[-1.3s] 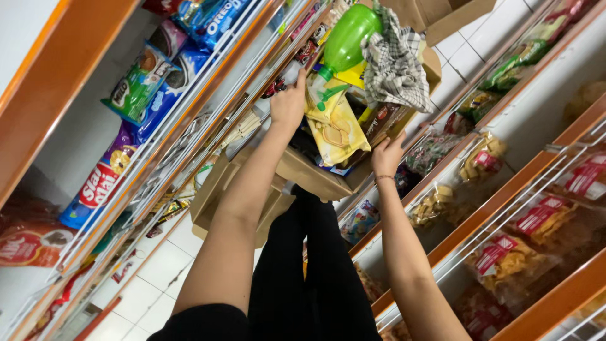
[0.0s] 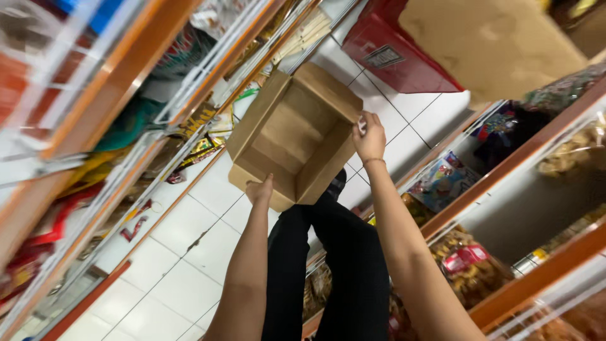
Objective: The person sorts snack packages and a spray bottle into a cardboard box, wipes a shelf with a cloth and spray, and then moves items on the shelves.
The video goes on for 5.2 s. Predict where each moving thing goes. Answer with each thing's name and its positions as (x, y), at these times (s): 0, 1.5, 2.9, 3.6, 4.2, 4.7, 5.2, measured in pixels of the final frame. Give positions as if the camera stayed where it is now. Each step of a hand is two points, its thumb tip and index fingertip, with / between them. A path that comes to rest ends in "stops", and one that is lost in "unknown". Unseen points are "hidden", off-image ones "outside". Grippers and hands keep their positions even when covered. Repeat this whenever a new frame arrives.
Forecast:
empty cardboard box: (295, 135) (451, 252) hidden hidden outside outside outside
left hand: (273, 173)/(249, 182) (354, 217)/(344, 209) unknown
right hand: (355, 124)/(359, 111) (545, 278)/(558, 270) unknown

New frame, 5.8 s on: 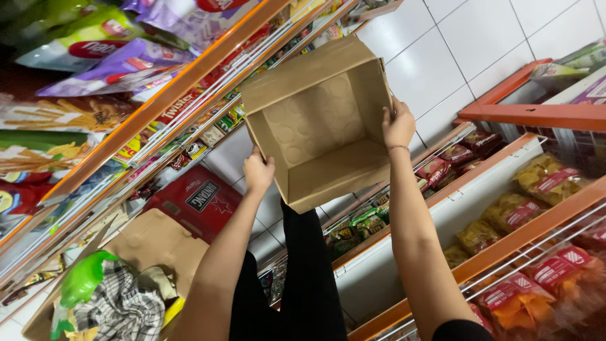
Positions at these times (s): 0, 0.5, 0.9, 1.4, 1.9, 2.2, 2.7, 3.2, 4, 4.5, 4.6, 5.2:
empty cardboard box: (320, 125) (317, 148) (247, 196) stops
green spray bottle: (83, 281) (83, 281) (83, 281) (83, 281) (81, 244) (17, 309) outside hidden hidden hidden hidden hidden
left hand: (269, 156)/(263, 150) (279, 170)/(261, 142) (174, 229)/(145, 208) (99, 251)/(83, 242) (113, 228)/(121, 232) (63, 279)/(57, 274) outside unknown
right hand: (386, 108)/(390, 95) (354, 133)/(357, 118) (237, 163)/(228, 150) (119, 216)/(103, 206) (125, 230)/(114, 216) (112, 257)/(87, 235) outside outside unknown

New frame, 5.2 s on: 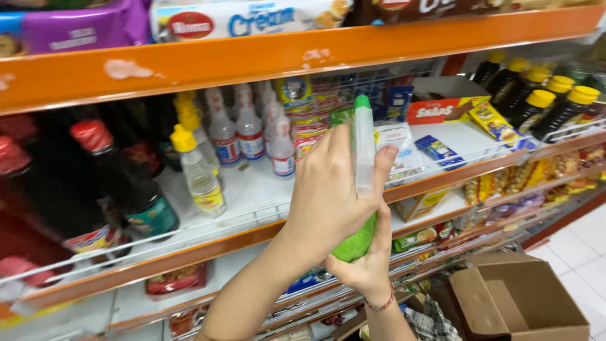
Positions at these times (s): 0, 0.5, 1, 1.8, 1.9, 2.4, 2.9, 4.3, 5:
green spray bottle: (358, 220) (484, 198) (531, 198) (460, 271) (446, 275) (356, 284) (263, 320) outside (364, 307)
left hand: (390, 149)/(360, 143) (547, 133)/(501, 133) outside/(562, 135) (491, 230)/(468, 222) (472, 232)/(452, 225) (365, 244)/(347, 236) (257, 279)/(241, 269) (254, 314)/(244, 308) (377, 274)/(365, 266)
right hand: (319, 252)/(363, 191) (428, 223)/(486, 179) (475, 219)/(536, 186) (424, 289)/(462, 260) (411, 293)/(448, 261) (338, 316)/(361, 266) outside/(269, 296) outside/(266, 328) (345, 326)/(372, 291)

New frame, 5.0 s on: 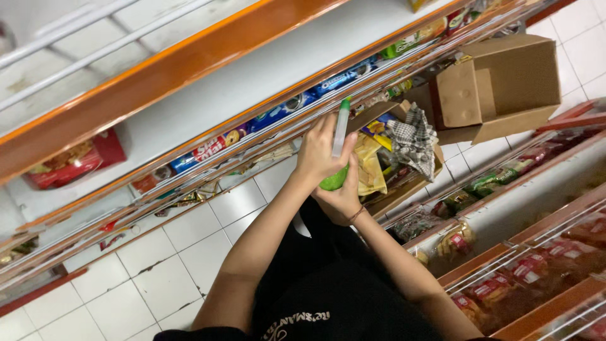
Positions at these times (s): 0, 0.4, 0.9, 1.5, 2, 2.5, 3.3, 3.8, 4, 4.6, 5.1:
green spray bottle: (335, 170) (377, 147) (409, 127) (397, 130) (378, 142) (384, 154) (389, 152) (389, 152) (389, 152) hidden hidden
black and white checkered cloth: (414, 140) (414, 140) (414, 140) (426, 131) (428, 118) (431, 125) stops
olive green cloth: hidden hidden hidden (460, 123) (460, 123) (442, 132) (491, 136) (456, 118) (420, 97) (346, 101) outside
left hand: (354, 135)/(339, 124) (429, 102)/(415, 90) (488, 85)/(478, 63) (417, 134)/(420, 126) (387, 158)/(393, 147) (385, 173)/(397, 163) (436, 158)/(439, 126) (422, 130)/(433, 104) (366, 99)/(396, 86) (310, 134)/(316, 103) (9, 179)/outside
right hand: (314, 185)/(345, 148) (364, 150)/(403, 121) (405, 129)/(456, 105) (421, 152)/(435, 141) (425, 139)/(424, 136) (440, 130)/(434, 133) (494, 138)/(494, 139) (471, 135)/(456, 119) (459, 128)/(452, 102) (396, 113)/(363, 72) (294, 74)/outside

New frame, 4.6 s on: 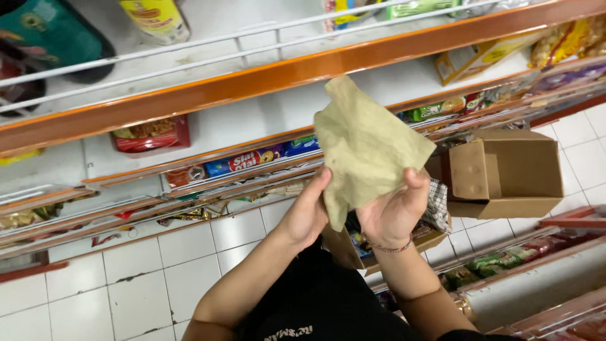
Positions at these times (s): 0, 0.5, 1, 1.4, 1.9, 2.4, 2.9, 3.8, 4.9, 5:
olive green cloth: (366, 149) outside hidden hidden outside outside outside outside outside outside
left hand: (327, 170)/(338, 145) (89, 140)/(2, 74) unknown
right hand: (409, 169)/(387, 128) (333, 115)/(364, 64) unknown

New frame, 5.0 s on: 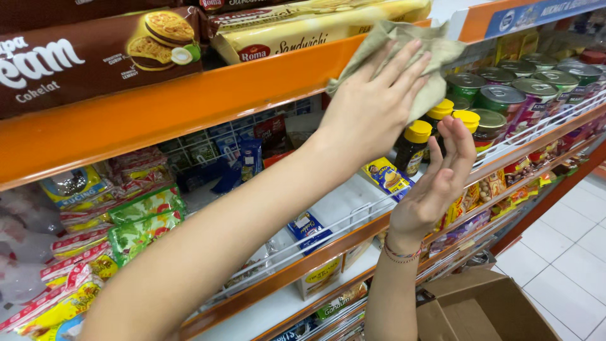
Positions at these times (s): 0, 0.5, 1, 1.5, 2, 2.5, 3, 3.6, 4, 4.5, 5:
olive green cloth: (398, 66) (257, 104) (363, 87) (189, 151) (284, 116) outside outside outside outside outside hidden
left hand: (399, 112)/(420, 70) (283, 150)/(302, 102) (364, 127)/(381, 83) (209, 181)/(229, 128) (285, 154)/(302, 99) outside outside outside outside outside unknown
right hand: (449, 166)/(455, 127) (441, 167)/(446, 126) (436, 175)/(442, 132) (392, 176)/(395, 128) (352, 192)/(358, 142) (169, 250)/(184, 182) (64, 286)/(90, 212) outside/(14, 232) outside unknown

